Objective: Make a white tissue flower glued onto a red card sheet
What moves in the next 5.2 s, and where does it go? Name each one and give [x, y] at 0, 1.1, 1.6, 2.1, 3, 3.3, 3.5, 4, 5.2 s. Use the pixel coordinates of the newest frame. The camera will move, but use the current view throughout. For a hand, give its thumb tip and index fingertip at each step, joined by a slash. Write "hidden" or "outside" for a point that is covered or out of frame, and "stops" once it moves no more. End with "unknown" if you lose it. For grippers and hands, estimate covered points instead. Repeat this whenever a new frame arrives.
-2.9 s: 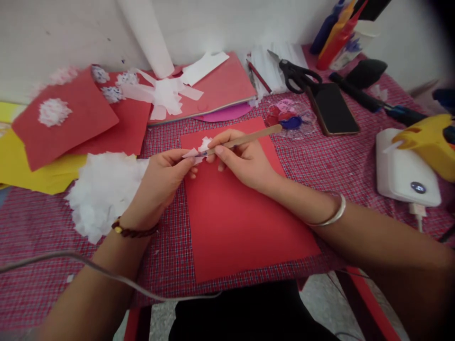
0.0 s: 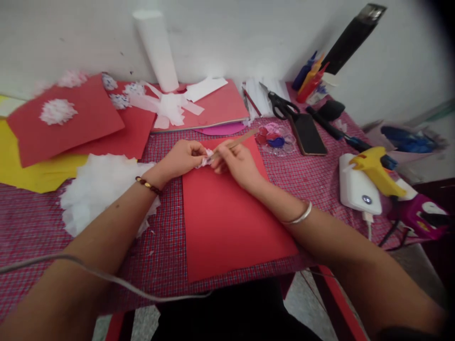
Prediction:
wooden craft stick tool: [233, 145] [238, 143] [231, 158] [244, 143] [241, 142] [241, 142] [247, 141] [239, 156] [247, 132]
white tissue square: hidden hidden hidden hidden hidden [112, 165] [174, 161] [200, 169] [222, 145]
left hand: [211, 157]/[206, 161] [207, 155]/[197, 161] [204, 155]/[197, 162] [194, 140]/[191, 154] [120, 182]/[130, 179] [123, 167]/[113, 168] [177, 166]/[174, 161] [201, 172]/[203, 166] [222, 152]/[225, 141]
right hand: [216, 144]/[216, 153] [219, 144]/[218, 154] [212, 161]/[209, 166] [234, 136]/[229, 147] [228, 140]/[224, 150] [227, 139]/[225, 149] [232, 137]/[230, 146] [219, 155]/[215, 162] [236, 120]/[233, 139]

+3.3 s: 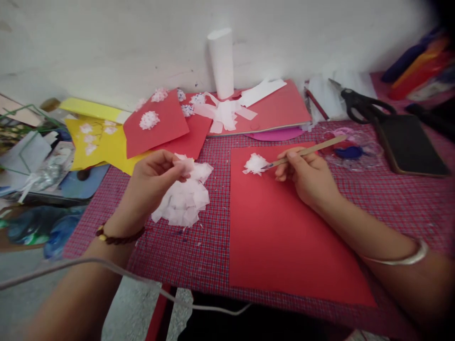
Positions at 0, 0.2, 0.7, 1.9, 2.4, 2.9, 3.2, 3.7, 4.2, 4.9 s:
wooden craft stick tool: [304, 152] [314, 153] [303, 169] [315, 142] [309, 148] [298, 153] [297, 157] [310, 149] [311, 150] [300, 156]
white tissue square: [184, 165] [230, 167] [252, 176] [281, 154] [267, 163] [266, 166] [264, 166] [268, 167] [276, 174] [265, 170]
left hand: [190, 168]/[184, 168] [233, 172]/[230, 166] [254, 179]/[256, 174] [282, 162]/[285, 150] [261, 161]/[253, 166] [260, 161]/[252, 165] [259, 160]/[252, 165] [261, 160]/[251, 166] [265, 168]/[258, 161] [259, 159]/[254, 162]
right hand: [287, 148]/[281, 158] [296, 147]/[289, 156] [280, 166]/[272, 172] [302, 129]/[295, 149] [287, 146]/[286, 154] [275, 159]/[273, 166] [274, 161]/[269, 168] [287, 149]/[284, 156] [290, 152]/[288, 159] [278, 160]/[276, 170]

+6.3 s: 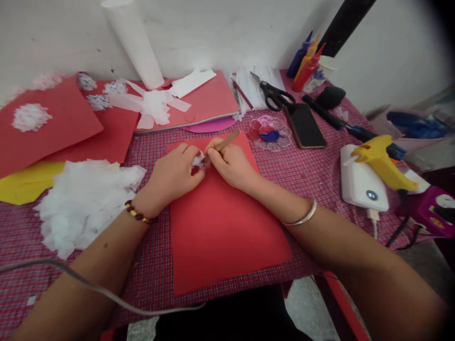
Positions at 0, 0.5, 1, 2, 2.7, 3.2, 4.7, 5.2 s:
wooden craft stick tool: [221, 146] [234, 141] [238, 139] [237, 143] [218, 166] [218, 162] [217, 149] [232, 141]
white tissue square: hidden hidden hidden [144, 179] [175, 181] [176, 182] [193, 155] [201, 160]
white tissue square: hidden hidden hidden hidden [170, 192] [164, 192] [166, 220] [166, 220]
left hand: [202, 167]/[198, 160] [195, 162]/[199, 158] [107, 169]/[106, 174] [145, 181]/[136, 185] [174, 180]/[174, 191] [176, 187]/[179, 184] [196, 175]/[203, 163] [198, 159]/[197, 163]
right hand: [208, 149]/[209, 159] [217, 138]/[215, 151] [218, 138]/[220, 147] [215, 141]/[211, 148] [194, 170]/[189, 178] [198, 166]/[194, 172] [203, 136]/[204, 156] [207, 147]/[211, 153]

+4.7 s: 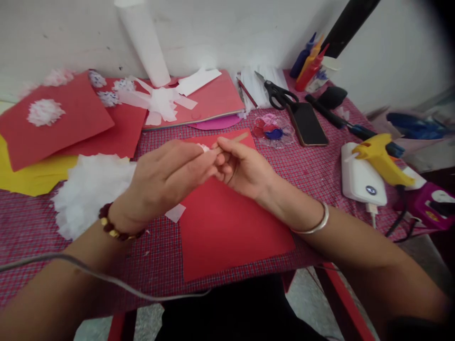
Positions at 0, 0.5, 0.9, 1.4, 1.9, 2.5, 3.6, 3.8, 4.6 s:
wooden craft stick tool: [227, 144] [239, 137] [228, 143] [223, 160] [238, 141] [229, 155] [230, 154] [230, 158] [220, 169]
white tissue square: [205, 149] [209, 155] [204, 159] [200, 158] hidden hidden hidden hidden hidden
white tissue square: [175, 212] [175, 212] [175, 212] [175, 212] [175, 212] [175, 212] [200, 207] [190, 194] [183, 187]
left hand: [208, 168]/[214, 157] [205, 155]/[204, 158] [206, 154]/[202, 159] [202, 150]/[197, 160] [185, 166]/[188, 164] [169, 199]/[174, 202] [198, 206]/[192, 209] [192, 196]/[188, 189] [188, 189]/[185, 189]
right hand: [215, 131]/[215, 150] [216, 143]/[219, 148] [207, 152]/[208, 158] [205, 162]/[203, 166] [214, 145]/[218, 152] [206, 163]/[207, 167] [206, 160]/[206, 165] [208, 162]/[205, 166] [193, 178]/[196, 179]

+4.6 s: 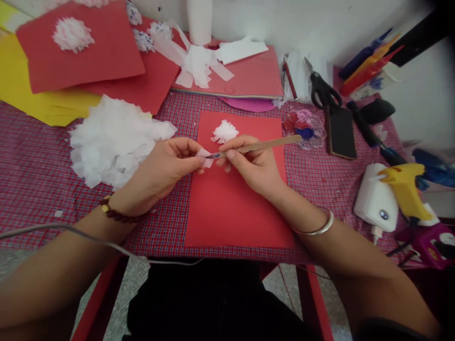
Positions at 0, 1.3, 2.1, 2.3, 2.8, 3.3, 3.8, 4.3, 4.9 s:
wooden craft stick tool: [253, 147] [258, 150] [274, 123] [273, 123] [251, 138] [232, 145] [276, 130] [280, 131] [276, 146]
white tissue square: [205, 157] [213, 159] [241, 134] [232, 132] [225, 135] hidden hidden hidden hidden
white tissue square: hidden hidden [168, 160] [168, 160] [168, 160] [168, 160] [168, 160] [171, 159] [218, 149]
left hand: [209, 160]/[207, 159] [216, 160]/[207, 166] [223, 144]/[227, 133] [226, 131]/[222, 132] [230, 129]/[222, 132] [228, 131]/[218, 130] [194, 75]/[197, 75] [165, 167]/[176, 163] [225, 153]/[222, 148]
right hand: [224, 149]/[222, 151] [227, 157]/[226, 156] [263, 116]/[254, 128] [252, 120]/[245, 129] [233, 138]/[224, 140] [226, 142]/[219, 144] [264, 120]/[249, 132] [261, 127]/[250, 137] [253, 145]/[241, 146]

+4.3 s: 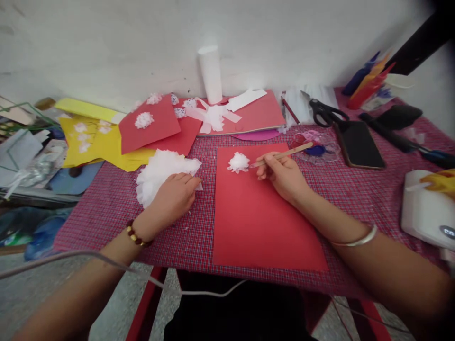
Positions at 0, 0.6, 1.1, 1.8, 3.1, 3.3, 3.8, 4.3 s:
wooden craft stick tool: [282, 154] [276, 168] [268, 172] [270, 171] [286, 158] [286, 157] [270, 164] [270, 163]
white tissue square: [198, 186] [232, 174] [231, 177] [232, 173] [255, 165] [250, 163] [243, 166] [242, 166]
left hand: [194, 193]/[202, 188] [237, 177]/[235, 174] [236, 179]/[236, 176] [235, 176]/[229, 175] [243, 170]/[246, 164] [243, 161]/[241, 164] stops
right hand: [264, 154]/[258, 162] [256, 169]/[248, 170] [249, 172]/[242, 174] [252, 172]/[245, 172] [272, 156]/[270, 158] [267, 155]/[264, 157] [254, 164]/[249, 168] [254, 163]/[249, 168]

